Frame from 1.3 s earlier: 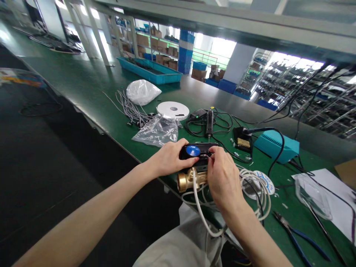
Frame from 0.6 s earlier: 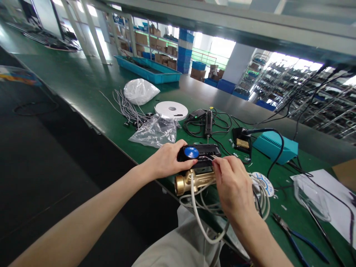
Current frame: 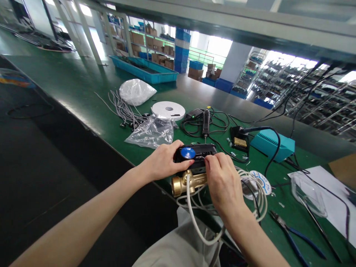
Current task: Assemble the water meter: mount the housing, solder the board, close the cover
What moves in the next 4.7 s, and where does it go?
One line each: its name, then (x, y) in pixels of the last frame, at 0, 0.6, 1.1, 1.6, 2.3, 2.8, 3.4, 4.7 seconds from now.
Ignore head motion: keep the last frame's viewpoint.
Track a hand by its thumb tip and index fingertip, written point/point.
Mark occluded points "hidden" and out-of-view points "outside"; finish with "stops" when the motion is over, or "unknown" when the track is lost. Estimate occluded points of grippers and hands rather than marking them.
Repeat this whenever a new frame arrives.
water meter with black housing, brass pipe and cables: (195, 166) (195, 167) (196, 170) (196, 173) (198, 174) (197, 174) (198, 175) (194, 159)
thin grey cable: (202, 157) (203, 159) (205, 165) (206, 174) (205, 174) (206, 172) (205, 171) (266, 146)
left hand: (193, 162)/(185, 153) (192, 163)/(185, 154) (192, 167)/(186, 156) (189, 176)/(188, 164) (190, 176)/(189, 160) (190, 175)/(188, 159) (189, 175)/(188, 159) (191, 156)/(182, 148)
right hand: (208, 162)/(206, 164) (207, 162)/(206, 167) (209, 170)/(207, 173) (212, 182)/(210, 181) (212, 181)/(208, 180) (210, 177)/(207, 178) (208, 175)/(205, 177) (284, 138)/(290, 136)

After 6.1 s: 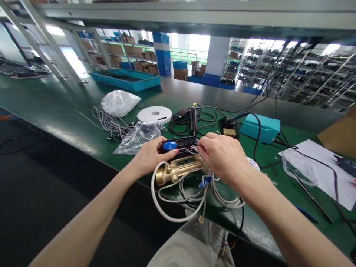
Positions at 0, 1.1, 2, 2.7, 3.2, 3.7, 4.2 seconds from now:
water meter with black housing, brass pipe and cables: (180, 154) (179, 155) (180, 162) (184, 167) stops
thin grey cable: (193, 148) (188, 152) (188, 156) (193, 167) (193, 168) (191, 166) (193, 170)
left hand: (176, 152)/(169, 149) (176, 153)/(170, 149) (179, 160)/(171, 152) (181, 170)/(174, 158) (181, 170)/(175, 158) (181, 170)/(175, 158) (182, 171)/(176, 161)
right hand: (200, 146)/(202, 151) (197, 156)/(198, 161) (192, 157)/(193, 164) (198, 170)/(198, 171) (197, 173)/(197, 173) (197, 170)/(197, 173) (195, 148)/(195, 151)

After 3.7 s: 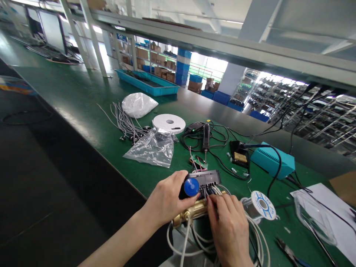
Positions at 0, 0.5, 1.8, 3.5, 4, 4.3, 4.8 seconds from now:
water meter with black housing, brass pipe and cables: (199, 192) (201, 192) (202, 191) (209, 194) stops
thin grey cable: (206, 193) (208, 198) (199, 156) hidden hidden hidden (235, 176)
right hand: (213, 199)/(210, 202) (214, 173)/(211, 176) (195, 151)/(199, 153) outside outside unknown

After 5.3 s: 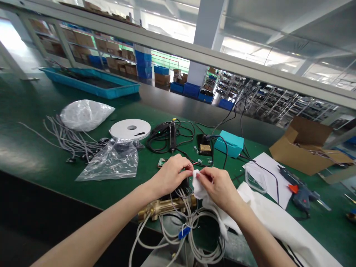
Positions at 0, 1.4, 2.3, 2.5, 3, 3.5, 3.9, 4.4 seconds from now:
left hand: (192, 172)/(192, 176) (191, 171)/(190, 176) (189, 170)/(188, 175) (185, 168)/(184, 173) (186, 169)/(185, 174) (184, 167)/(182, 172) (190, 171)/(188, 174) (183, 164)/(182, 169)
right hand: (197, 176)/(198, 183) (196, 175)/(197, 183) (193, 175)/(195, 180) (200, 175)/(201, 183) (203, 168)/(200, 174) (207, 170)/(206, 175) (201, 171)/(199, 174) (204, 173)/(204, 179)

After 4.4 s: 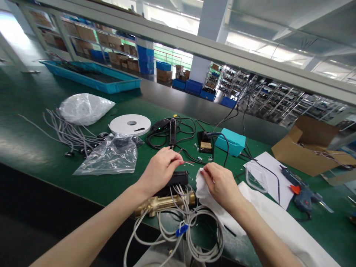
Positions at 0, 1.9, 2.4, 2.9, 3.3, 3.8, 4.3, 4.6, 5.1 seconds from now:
water meter with black housing, brass pipe and cables: (169, 192) (169, 192) (169, 192) (169, 192) (172, 197) (177, 199) (176, 199) (176, 199) (181, 202)
thin grey cable: (184, 162) hidden (166, 157) (166, 157) (166, 157) (166, 157) (162, 189) (167, 183) (173, 176)
white cloth: (243, 208) (355, 243) (290, 210) stops
right hand: (204, 171)/(204, 176) outside unknown

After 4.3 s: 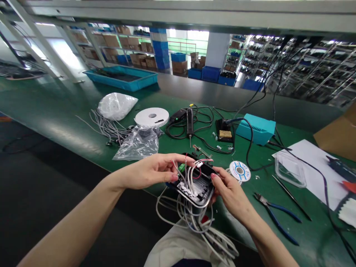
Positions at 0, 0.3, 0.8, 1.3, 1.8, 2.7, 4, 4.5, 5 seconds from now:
water meter with black housing, brass pipe and cables: (194, 184) (193, 184) (199, 187) (204, 185) (191, 198) stops
thin grey cable: (180, 174) (184, 169) (190, 162) (189, 158) (185, 162) (194, 179) (179, 163) (183, 160) (189, 175)
green circuit board with LCD: (202, 154) (202, 154) (202, 154) (211, 154) (211, 152) (218, 169) (217, 170) stops
left hand: (180, 177)/(193, 163) (187, 171)/(190, 174) (196, 155)/(198, 155) (195, 156)/(195, 155) (187, 158)/(182, 159) (204, 174)/(207, 178) (185, 158)/(183, 159) (189, 157)/(190, 159) (196, 174)/(196, 177)
right hand: (210, 175)/(207, 173) (210, 175)/(207, 174) (215, 179)/(214, 178) (222, 158)/(216, 164) (223, 150)/(222, 154) (223, 178)/(225, 166) (224, 180)/(226, 167) stops

